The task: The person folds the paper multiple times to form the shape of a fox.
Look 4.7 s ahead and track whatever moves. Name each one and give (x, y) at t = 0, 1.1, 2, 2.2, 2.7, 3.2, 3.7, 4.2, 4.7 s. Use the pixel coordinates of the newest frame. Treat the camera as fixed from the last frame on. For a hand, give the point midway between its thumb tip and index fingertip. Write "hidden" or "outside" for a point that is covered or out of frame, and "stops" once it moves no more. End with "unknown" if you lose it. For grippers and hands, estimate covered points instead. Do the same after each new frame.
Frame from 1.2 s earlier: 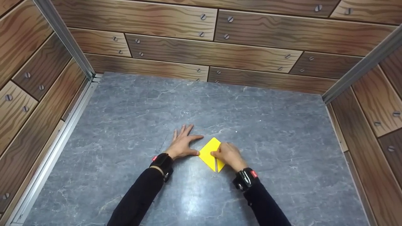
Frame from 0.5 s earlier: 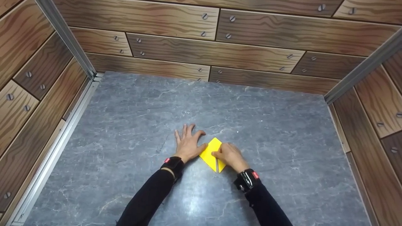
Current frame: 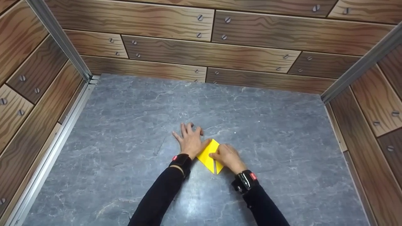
yellow folded paper: (212, 156) (211, 155) (213, 156) (213, 156) (213, 155) (215, 148) (215, 141) (214, 141) (213, 149)
left hand: (212, 140) (206, 148) (207, 148) (207, 148) (204, 150) (211, 147) (212, 140) (211, 144) (211, 153)
right hand: (220, 159) (219, 158) (226, 152) (226, 152) (227, 150) (229, 147) (228, 144) (229, 148) (226, 158)

